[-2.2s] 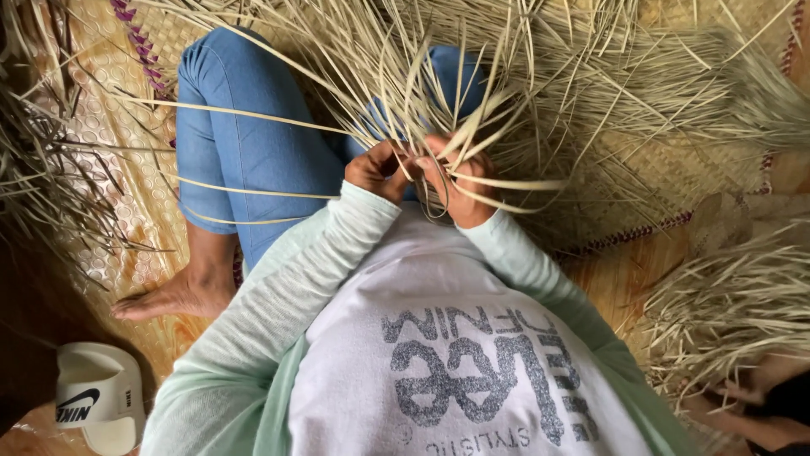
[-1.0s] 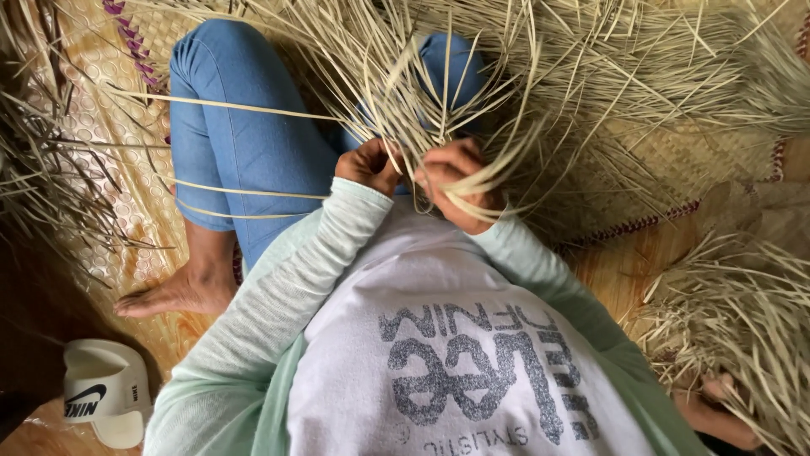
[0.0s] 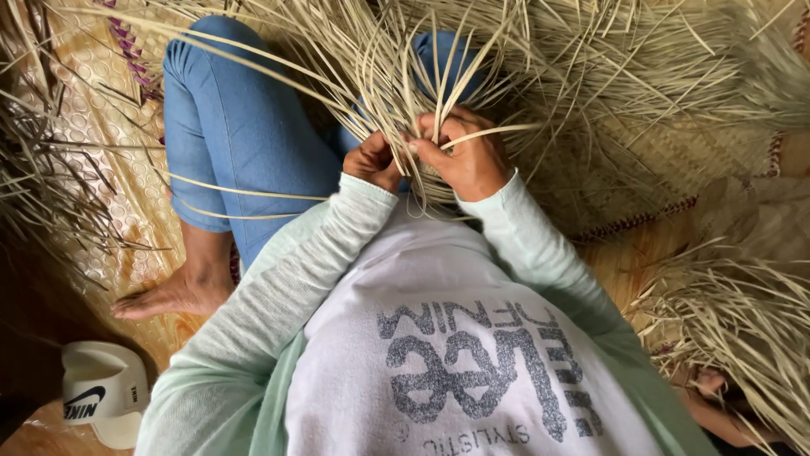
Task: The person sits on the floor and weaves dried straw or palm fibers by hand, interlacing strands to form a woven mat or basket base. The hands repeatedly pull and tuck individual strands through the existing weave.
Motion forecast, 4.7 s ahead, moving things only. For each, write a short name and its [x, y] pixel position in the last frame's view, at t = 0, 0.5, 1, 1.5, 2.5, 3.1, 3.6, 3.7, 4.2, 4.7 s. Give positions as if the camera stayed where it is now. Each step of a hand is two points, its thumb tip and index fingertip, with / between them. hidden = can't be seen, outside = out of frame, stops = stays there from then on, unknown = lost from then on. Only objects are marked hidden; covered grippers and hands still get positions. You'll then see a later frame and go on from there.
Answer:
partly woven straw basket with long loose strands: [415, 152] [416, 155] [417, 162] [409, 159] [420, 167] [417, 162] [429, 168] [428, 168] [427, 165] [420, 168]
left hand: [419, 143]/[412, 145] [422, 151]/[413, 148] [418, 162]/[411, 167] [420, 152]/[410, 142] [427, 168]/[423, 166] [424, 151]/[417, 155] [426, 165]/[414, 176] [425, 166]/[413, 177] [420, 160]/[415, 171] [415, 144]/[414, 171]
right hand: [413, 143]/[418, 135] [421, 151]/[426, 148] [429, 162]/[428, 162] [412, 144]/[409, 137] [410, 139]/[398, 132] [423, 163]/[416, 160] [450, 158]/[438, 154] [446, 148]/[433, 145] [446, 163]/[430, 138] [434, 162]/[432, 164]

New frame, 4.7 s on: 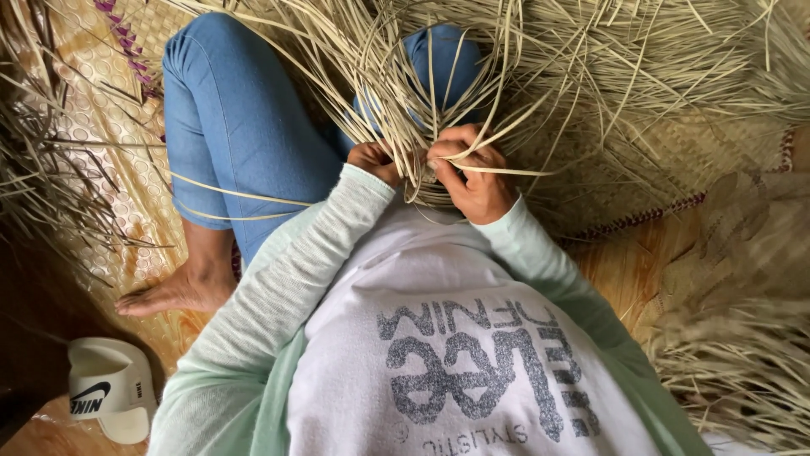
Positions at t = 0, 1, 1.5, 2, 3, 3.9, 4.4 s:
left hand: [415, 138]/[414, 164] [431, 146]/[419, 148] [431, 144]/[420, 142] [430, 148]/[419, 143] [438, 155]/[423, 153] [427, 131]/[418, 137] [423, 141]/[413, 146]
right hand: [433, 156]/[431, 158] [427, 137]/[424, 141] [429, 144]/[428, 147] [430, 132]/[434, 135] [403, 124]/[397, 117] [444, 156]/[431, 160] [404, 82]/[380, 80]

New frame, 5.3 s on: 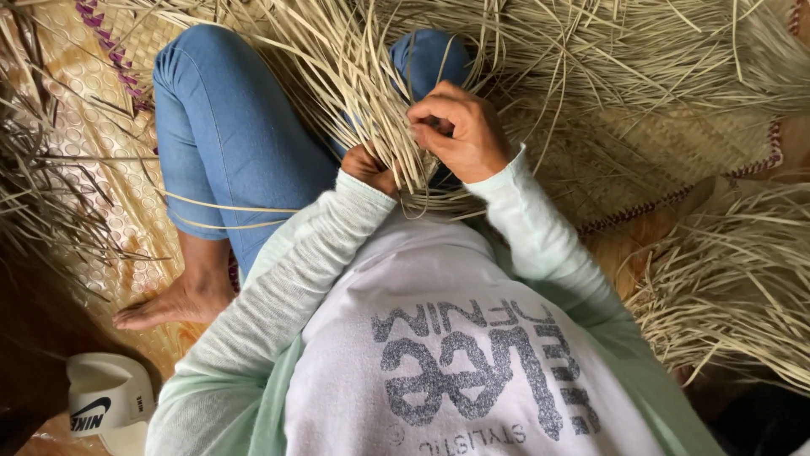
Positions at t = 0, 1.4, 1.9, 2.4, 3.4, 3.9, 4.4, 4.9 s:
partly woven straw basket with long loose strands: [415, 162] [428, 202] [421, 183] [428, 175] [407, 170] [398, 165] stops
left hand: [409, 145]/[399, 150] [376, 99]/[384, 79] [309, 36]/outside [371, 142]/[370, 148] [409, 170]/[409, 166] [410, 179]/[399, 158] [405, 176]/[395, 154] [410, 158]/[391, 128]
right hand: [413, 129]/[409, 125] [519, 254]/[504, 243] [502, 262]/[501, 274] [546, 189]/[547, 175] [397, 212]/[407, 216] [403, 137]/[408, 138] [399, 103]/[410, 111] [373, 131]/[383, 128]

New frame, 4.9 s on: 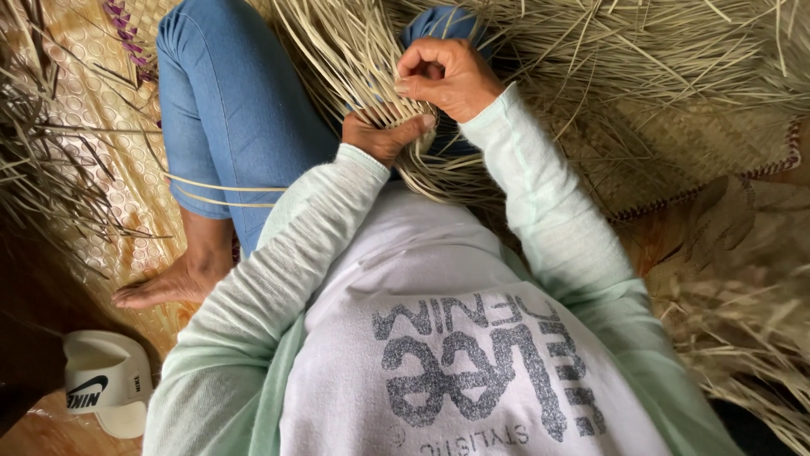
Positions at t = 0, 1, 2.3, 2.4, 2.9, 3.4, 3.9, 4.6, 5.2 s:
partly woven straw basket with long loose strands: [413, 124] [412, 119] [484, 97] [484, 94] [479, 94] [462, 97] [464, 99] [438, 101] [436, 107]
left hand: [428, 117]/[409, 88] [411, 111]/[406, 106] [453, 124]/[462, 106] [453, 124]/[459, 111] [471, 108]/[454, 104] [461, 110]/[442, 94] [456, 110]/[417, 113] [431, 98]/[378, 80] [439, 114]/[434, 84]
right hand: [392, 86]/[402, 82] [413, 26]/[405, 14] [457, 151]/[449, 135] [452, 147]/[446, 138] [411, 156]/[409, 163] [388, 162]/[386, 165] [384, 159]/[371, 146] [481, 116]/[469, 117] [445, 69]/[445, 68]

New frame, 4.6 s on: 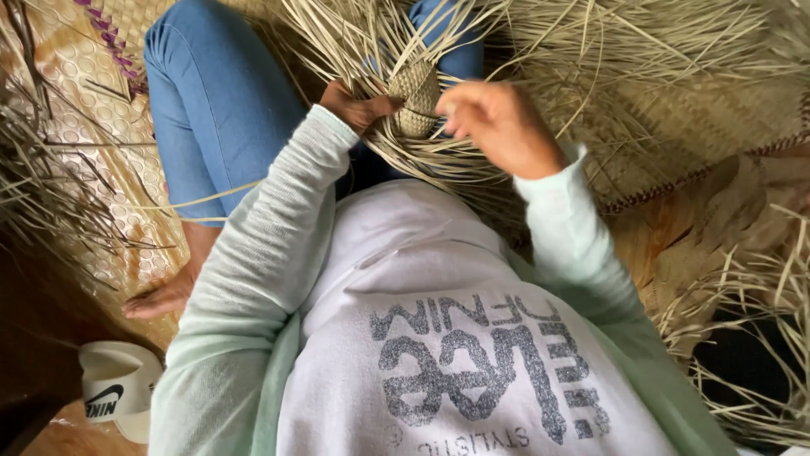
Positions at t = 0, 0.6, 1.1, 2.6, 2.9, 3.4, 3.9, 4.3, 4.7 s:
partly woven straw basket with long loose strands: [414, 99] [406, 106] [400, 106] [396, 114] [395, 113] stops
left hand: [403, 96]/[354, 83] [409, 112]/[402, 83] [404, 110]/[394, 100] [404, 131]/[390, 118] [391, 129]/[368, 117] [389, 131]/[367, 113] [392, 128]/[373, 107] [389, 118]/[367, 112] [390, 114]/[375, 104]
right hand: [446, 112]/[435, 114] [411, 67]/[410, 66] [410, 64]/[412, 65] [399, 115]/[418, 123] [425, 109]/[423, 113] [391, 65]/[375, 63] [385, 75]/[381, 74] [375, 72]/[372, 72] [372, 63]/[371, 61]

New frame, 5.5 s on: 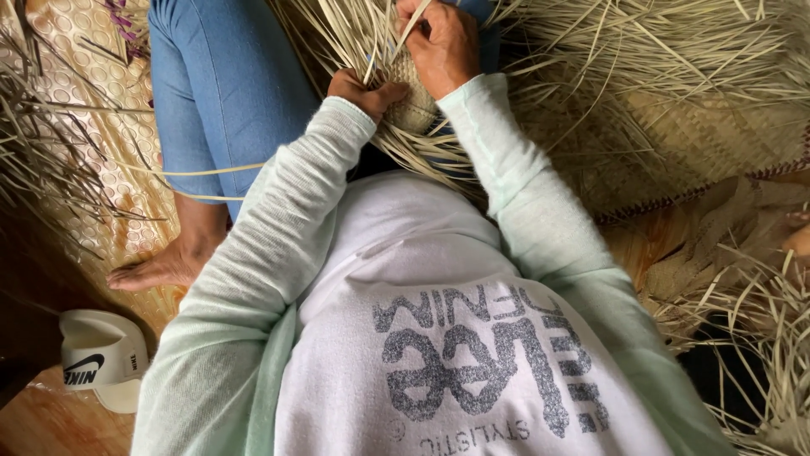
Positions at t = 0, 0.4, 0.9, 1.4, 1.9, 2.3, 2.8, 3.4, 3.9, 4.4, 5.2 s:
partly woven straw basket with long loose strands: [410, 94] [416, 90] [416, 91] [415, 93] [415, 100] [408, 99] [409, 96] [406, 92] [437, 63] [424, 88] [415, 59]
left hand: [409, 91]/[397, 86] [410, 90]/[397, 86] [415, 94]/[388, 87] [411, 90]/[379, 90] [398, 102]/[393, 105] [380, 95]/[376, 100] [382, 93]/[385, 86] [400, 84]/[381, 86] [411, 107]/[414, 77] outside [419, 46]/[408, 30]
right hand: [399, 22]/[400, 22] [421, 46]/[418, 38] [423, 36]/[431, 42] [434, 24]/[426, 33] [424, 103]/[450, 121] [420, 108]/[436, 116] [410, 148]/[400, 135] [422, 140]/[421, 113] [447, 134]/[454, 111] [423, 149]/[418, 140] [442, 66]/[449, 24]

